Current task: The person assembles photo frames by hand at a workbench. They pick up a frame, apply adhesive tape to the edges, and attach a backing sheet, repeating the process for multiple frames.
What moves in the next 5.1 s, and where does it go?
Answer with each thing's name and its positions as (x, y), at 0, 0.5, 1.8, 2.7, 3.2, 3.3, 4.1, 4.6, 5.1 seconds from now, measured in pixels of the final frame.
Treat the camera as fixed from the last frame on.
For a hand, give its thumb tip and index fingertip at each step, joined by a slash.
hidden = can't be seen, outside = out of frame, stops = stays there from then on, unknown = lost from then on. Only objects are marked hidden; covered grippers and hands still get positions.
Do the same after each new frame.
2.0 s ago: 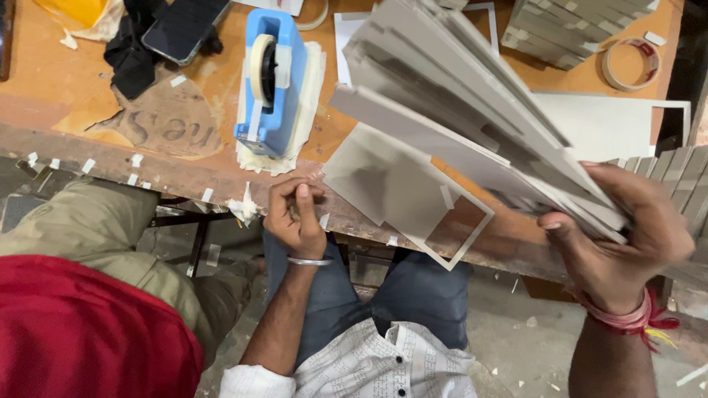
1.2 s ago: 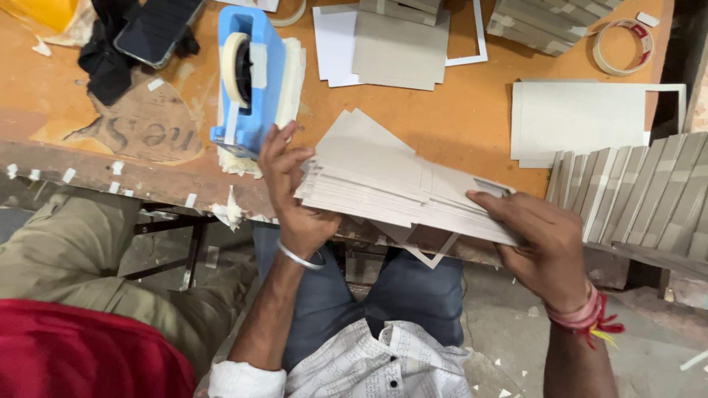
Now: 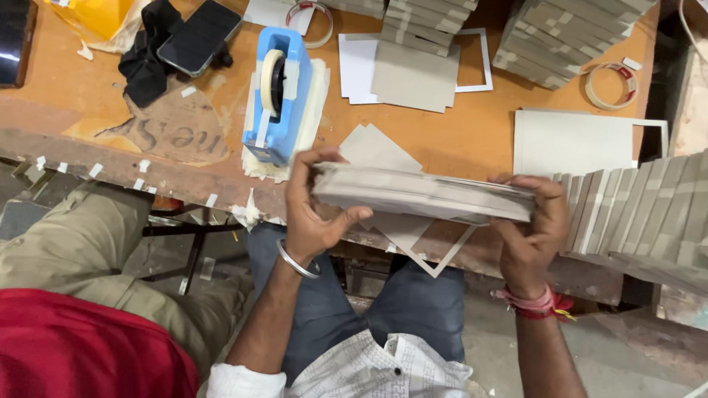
stack of die-cut cardboard sheets: (423, 195) (434, 216) (446, 209) (441, 188) (437, 187) (437, 187) (443, 192) (444, 183) (444, 181)
left hand: (374, 211)/(339, 157) (368, 204)/(359, 182) (368, 200)/(345, 180) (383, 195)/(360, 166) (381, 194)/(359, 166) (381, 191)/(358, 165) (381, 192)/(360, 162) (379, 189)/(359, 156) (380, 184)/(357, 152)
right hand: (496, 211)/(519, 186) (512, 202)/(505, 222) (539, 189)/(535, 219) (506, 179)/(511, 202) (509, 173)/(514, 209) (507, 174)/(511, 207) (516, 172)/(515, 203) (513, 168)/(511, 199) (515, 156)/(508, 183)

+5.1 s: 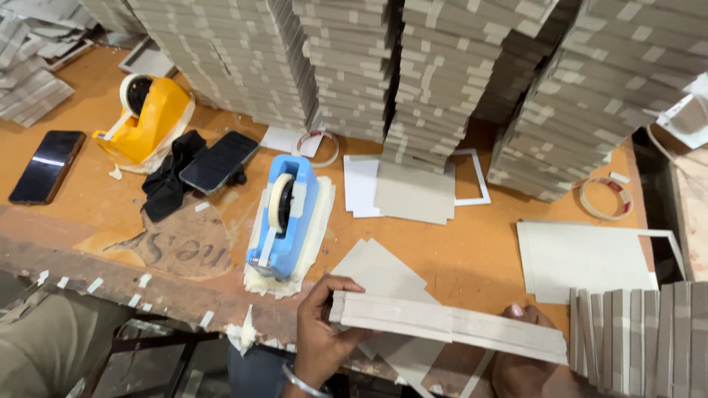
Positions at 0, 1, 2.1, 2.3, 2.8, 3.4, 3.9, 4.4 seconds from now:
stack of die-cut cardboard sheets: (447, 325) (446, 328) (447, 337) (447, 335) (448, 337) (468, 342) (455, 321) (450, 347)
left hand: (382, 326)/(360, 293) (380, 326)/(363, 295) (381, 330)/(366, 301) (379, 330)/(366, 299) (388, 340)/(364, 288) (376, 327)/(363, 298) (386, 326)/(367, 300) (372, 318)/(355, 309)
right hand: (515, 299)/(511, 326) (515, 312)/(517, 342) (518, 320)/(518, 353) (520, 320)/(518, 351) (524, 321)/(528, 351) (543, 330)/(546, 326) (524, 301)/(530, 331) (548, 333)/(536, 349)

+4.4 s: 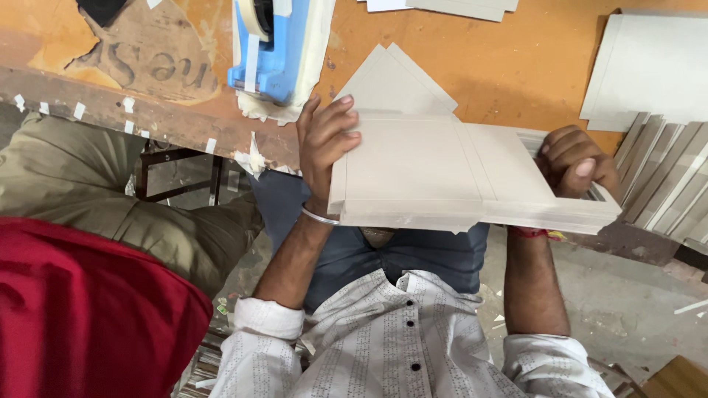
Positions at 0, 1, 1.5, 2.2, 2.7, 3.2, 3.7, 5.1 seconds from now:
stack of die-cut cardboard sheets: (465, 175) (462, 131) (460, 129) (452, 130) (461, 123) (460, 124) (463, 123) (473, 122)
left hand: (376, 146)/(355, 135) (391, 148)/(349, 109) (392, 141)/(351, 105) (391, 136)/(351, 99) (391, 137)/(350, 93) (391, 137)/(349, 92) (392, 137)/(350, 97) (396, 141)/(351, 98)
right hand: (581, 158)/(558, 174) (549, 104)/(552, 136) (550, 106)/(549, 142) (541, 105)/(541, 144) (552, 100)/(549, 144) (549, 98)/(543, 142) (552, 98)/(547, 138) (559, 98)/(553, 131)

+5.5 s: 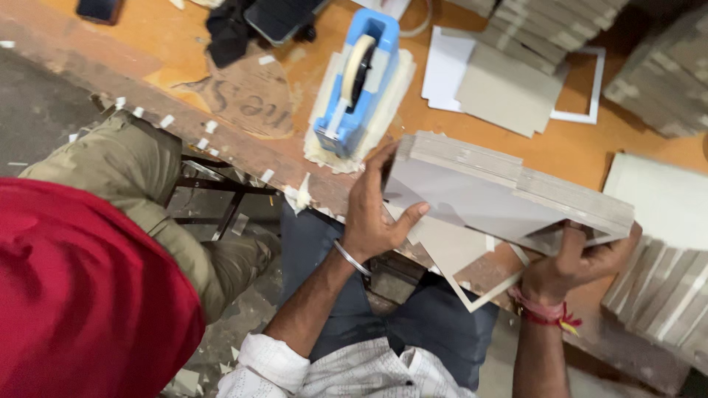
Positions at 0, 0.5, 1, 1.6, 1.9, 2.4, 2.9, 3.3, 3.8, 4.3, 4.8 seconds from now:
stack of die-cut cardboard sheets: (503, 197) (497, 191) (502, 206) (497, 212) (498, 213) (498, 213) (497, 209) (505, 197) (474, 231) (540, 202) (512, 197)
left hand: (428, 205)/(393, 142) (421, 210)/(387, 140) (417, 208)/(387, 164) (426, 213)/(402, 155) (425, 211)/(402, 147) (423, 203)/(399, 142) (427, 205)/(398, 140) (430, 192)/(398, 141) (381, 235)/(415, 222) (468, 165)/(453, 127) (473, 183)/(454, 107)
right hand: (580, 220)/(597, 215) (567, 222)/(589, 208) (580, 239)/(614, 225) (586, 231)/(586, 211) (590, 231)/(595, 209) (581, 225)/(616, 204) (583, 228)/(626, 208) (602, 219)/(644, 199) (507, 285)/(512, 267) (633, 228)/(654, 236) (576, 221)/(647, 193)

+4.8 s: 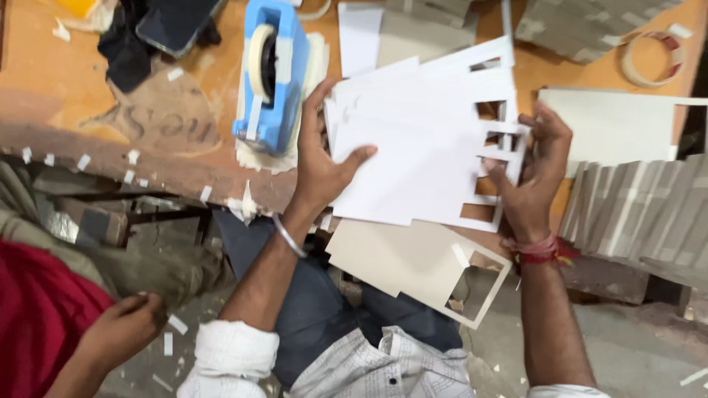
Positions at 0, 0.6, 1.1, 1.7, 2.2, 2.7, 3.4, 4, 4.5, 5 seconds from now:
stack of die-cut cardboard sheets: (426, 144) (437, 165) (434, 199) (348, 176) stops
single cardboard frame sheet with window: (415, 263) (415, 263) (415, 263) (415, 263) (413, 319) (407, 168) (403, 118) (408, 116) (391, 123) (370, 113)
left hand: (386, 142)/(337, 70) (376, 181)/(318, 100) (372, 197)/(349, 142) (337, 217)/(314, 213) (391, 309)/(382, 301) (353, 222)/(375, 197) (394, 187)/(395, 181) (397, 191)/(392, 190) (321, 180)/(304, 167) (228, 153)/(228, 159)
right hand: (491, 148)/(545, 99) (496, 187)/(592, 143) (492, 213)/(532, 189) (473, 241)/(512, 203) (448, 309)/(462, 298) (444, 214)/(414, 194) (396, 178)/(421, 125) (395, 181)/(394, 141) (394, 183)/(400, 137) (392, 183)/(400, 137)

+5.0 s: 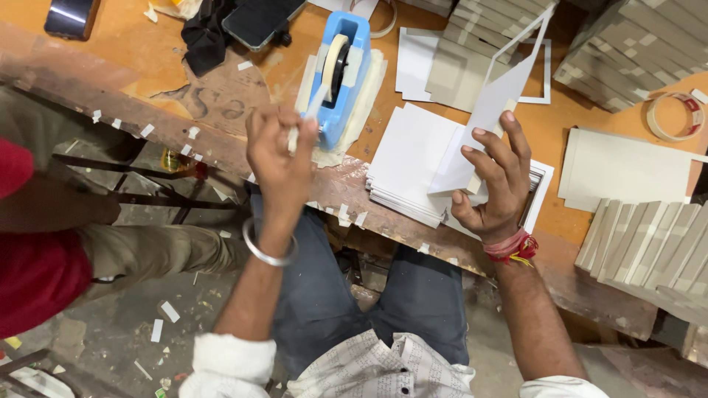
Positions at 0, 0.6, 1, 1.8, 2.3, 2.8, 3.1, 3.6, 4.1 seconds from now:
single cardboard frame sheet with window: (490, 111) (489, 113) (493, 120) (538, 115) (534, 100) (524, 97) (512, 106) (478, 110) (465, 139)
small strip of masking tape: (313, 105) (260, 101) (352, 154) (425, 151) (414, 154) (432, 144) (427, 152) (378, 156) (371, 175)
small strip of masking tape: hidden (313, 123) (394, 184) (476, 191) hidden hidden hidden hidden hidden
left hand: (311, 128)/(304, 135) (309, 131)/(268, 107) (395, 192)/(355, 153) (474, 195)/(434, 154) (471, 212)/(423, 156) (470, 192)/(438, 144) (449, 201)/(430, 143) (414, 198)/(379, 154) (410, 206)/(371, 172)
right hand: (452, 188)/(467, 150) (453, 189)/(469, 152) (453, 193)/(467, 151) (456, 193)/(468, 154) (448, 200)/(469, 147) (438, 195)/(495, 141) (432, 195)/(472, 147) (465, 187)/(474, 190) (435, 218)/(445, 215)

